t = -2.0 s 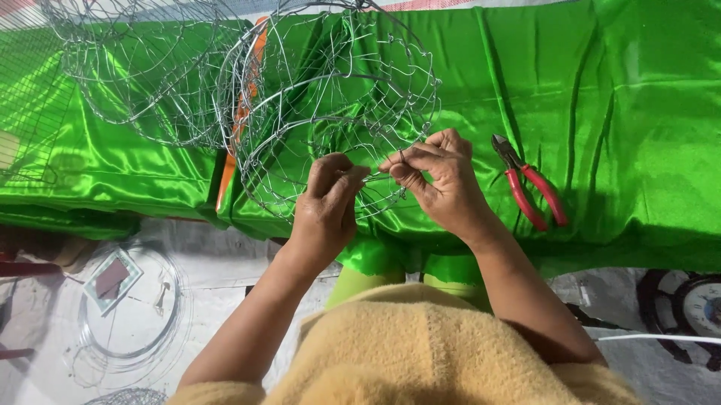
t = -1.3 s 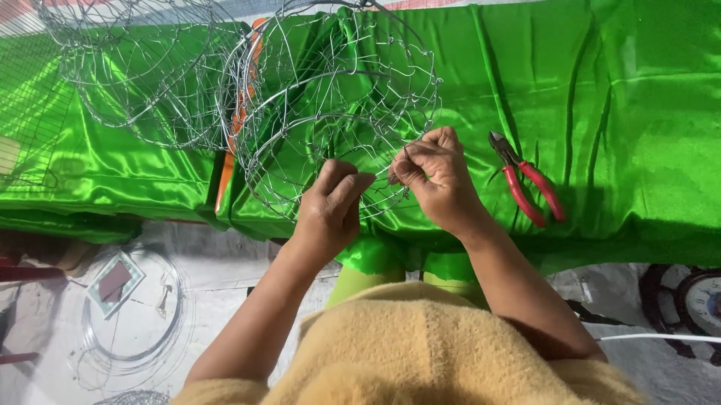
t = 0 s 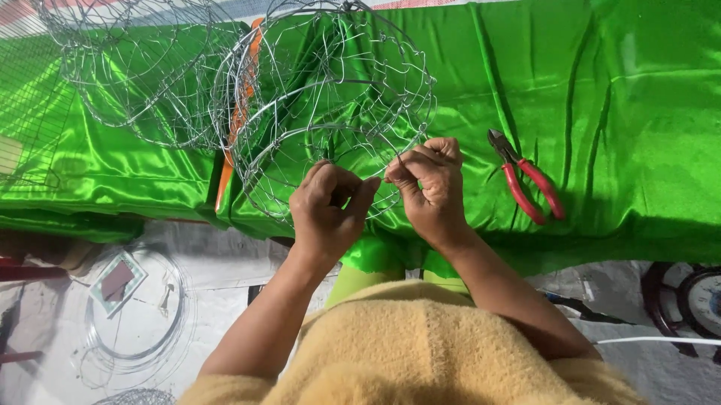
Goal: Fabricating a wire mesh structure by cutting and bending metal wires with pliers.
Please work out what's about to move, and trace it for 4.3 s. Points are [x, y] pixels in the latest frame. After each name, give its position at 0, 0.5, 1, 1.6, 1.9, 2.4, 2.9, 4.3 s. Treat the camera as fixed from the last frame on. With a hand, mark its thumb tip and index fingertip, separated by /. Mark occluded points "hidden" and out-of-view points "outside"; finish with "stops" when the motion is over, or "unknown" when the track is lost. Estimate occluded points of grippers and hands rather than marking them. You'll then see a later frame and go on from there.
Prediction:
round wire mesh basket: [329, 115] [337, 112] [338, 112] [323, 112] [316, 113] [312, 111] stops
red-handled cutting pliers: [522, 174] [522, 174] [522, 174] [517, 175] [514, 179] [546, 174] [434, 225] [416, 228]
left hand: [379, 178]/[356, 191] [371, 191]/[374, 176] [409, 154]/[427, 147] [403, 145]/[398, 132] [403, 150]/[398, 131] [402, 141]/[394, 134] [396, 143]/[398, 142] [399, 155]/[400, 148]
right hand: [383, 162]/[386, 181] [398, 149]/[402, 171] [420, 166]/[423, 140] [501, 202]/[528, 194] [506, 200]/[526, 194] [534, 195]/[536, 182] [440, 267]/[419, 230] [422, 263]/[421, 258]

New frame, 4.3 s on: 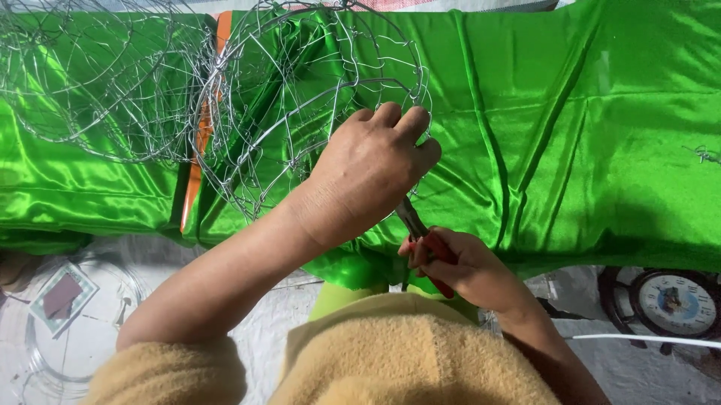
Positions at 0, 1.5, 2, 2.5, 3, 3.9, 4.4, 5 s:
round wire mesh basket: [312, 116] [342, 111] [348, 115] [336, 118] [321, 126] [317, 125] stops
red-handled cutting pliers: [422, 239] [422, 245] [428, 242] [438, 241] [457, 221] [440, 235] [433, 243] [425, 238]
left hand: [408, 164]/[409, 156] [374, 196]/[412, 185] [391, 196]/[413, 185] [391, 188]/[407, 156] [384, 193]/[391, 149] [403, 184]/[396, 182] [401, 191]/[404, 180] [402, 178]/[407, 173]
right hand: [426, 272]/[426, 268] [430, 287]/[441, 275] [435, 248]/[444, 269] [431, 294]/[414, 246] [475, 252]/[463, 221] [448, 268]/[431, 260] [441, 303]/[441, 276] [441, 309]/[397, 232]

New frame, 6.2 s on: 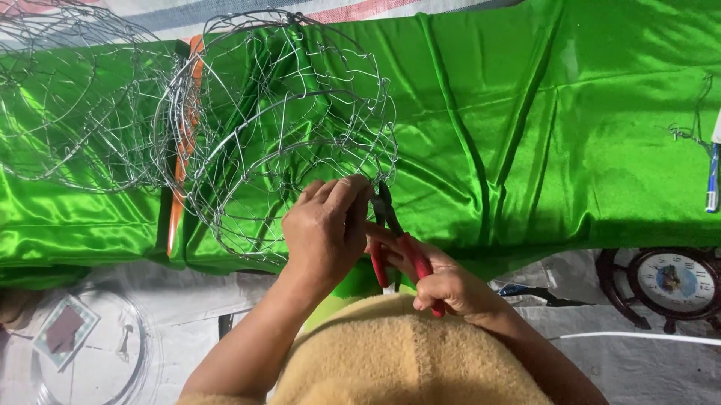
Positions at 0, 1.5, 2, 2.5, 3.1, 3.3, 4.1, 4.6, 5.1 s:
right hand: [409, 312]/[369, 234] [425, 312]/[376, 239] [412, 309]/[373, 232] [431, 311]/[378, 239] [427, 296]/[380, 236] [408, 297]/[377, 218] [421, 309]/[385, 231] [429, 316]/[376, 235] [429, 314]/[375, 234]

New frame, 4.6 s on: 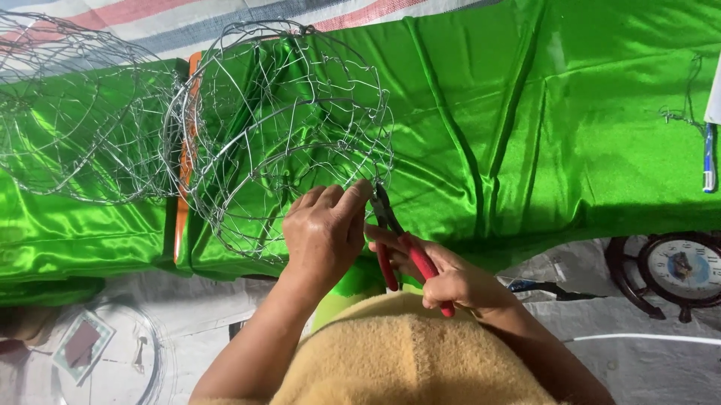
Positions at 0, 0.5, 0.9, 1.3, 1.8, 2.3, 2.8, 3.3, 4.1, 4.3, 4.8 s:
left hand: [357, 194]/[370, 189] [360, 193]/[370, 190] [360, 193]/[368, 190] [363, 195]/[369, 189] [359, 195]/[370, 188] [358, 195]/[369, 188] [364, 195]/[374, 189] [368, 195]/[372, 191] [365, 196]/[364, 197] [363, 196]/[363, 199] [394, 233]/[363, 199]
right hand: [424, 312]/[370, 235] [424, 311]/[369, 234] [427, 306]/[369, 235] [426, 303]/[369, 234] [421, 293]/[370, 241] [420, 303]/[366, 233] [420, 307]/[368, 240] [425, 294]/[369, 248] [420, 306]/[367, 234] [422, 312]/[365, 239] [417, 289]/[368, 257]

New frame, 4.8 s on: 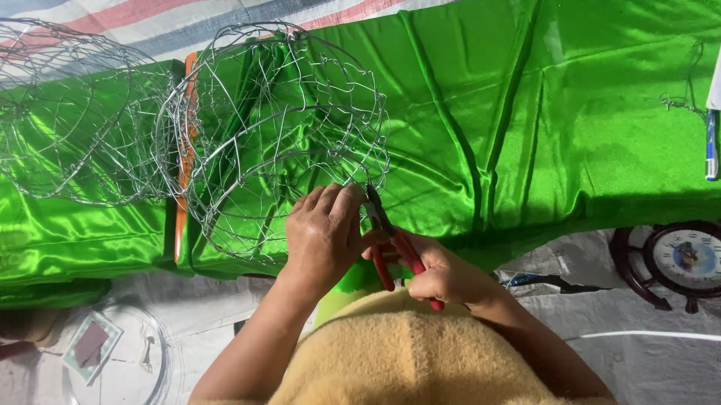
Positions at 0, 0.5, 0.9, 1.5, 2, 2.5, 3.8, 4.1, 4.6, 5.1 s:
red-handled cutting pliers: [390, 236] [388, 238] [389, 241] [387, 245] [389, 248] [388, 248] [388, 243] [387, 243] [387, 240] [396, 219]
left hand: [391, 230]/[359, 197] [356, 197]/[361, 192] [351, 201]/[363, 188] [343, 203]/[357, 199] [336, 213]/[359, 201] [337, 214]/[361, 199] [342, 197]/[357, 188] [346, 195]/[357, 183] [347, 199]/[362, 181] [353, 230]/[368, 220]
right hand: [415, 286]/[366, 255] [412, 292]/[369, 260] [397, 283]/[376, 266] [413, 294]/[362, 260] [412, 294]/[364, 260] [408, 286]/[369, 262] [406, 295]/[362, 256] [410, 304]/[362, 260] [406, 298]/[362, 255] [407, 267]/[391, 240]

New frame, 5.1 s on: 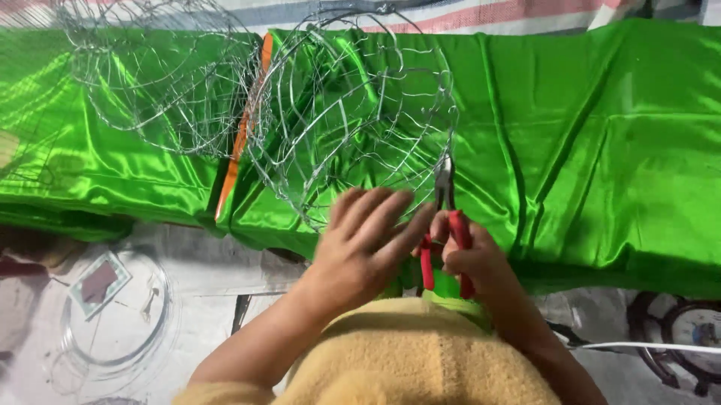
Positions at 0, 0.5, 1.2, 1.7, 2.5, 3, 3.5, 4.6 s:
round wire mesh basket: [350, 118] [347, 117] [357, 115] [353, 116] [339, 110] [324, 150] [427, 115] [573, 55]
red-handled cutting pliers: [446, 219] [446, 197] [404, 261] [389, 263] [494, 207] [552, 189] [545, 181] [622, 219]
left hand: [414, 217]/[435, 210] [319, 212]/[306, 194] [328, 202]/[318, 182] [330, 202]/[325, 191] [339, 206]/[312, 175] [295, 210]/[282, 217] [367, 184]/[356, 177] [327, 201]/[317, 180]
right hand: [448, 267]/[437, 238] [442, 257]/[430, 210] [413, 316]/[368, 281] [393, 313]/[356, 288] [478, 250]/[471, 220] [527, 207]/[551, 198] [520, 200]/[546, 188] [575, 150]/[607, 130]

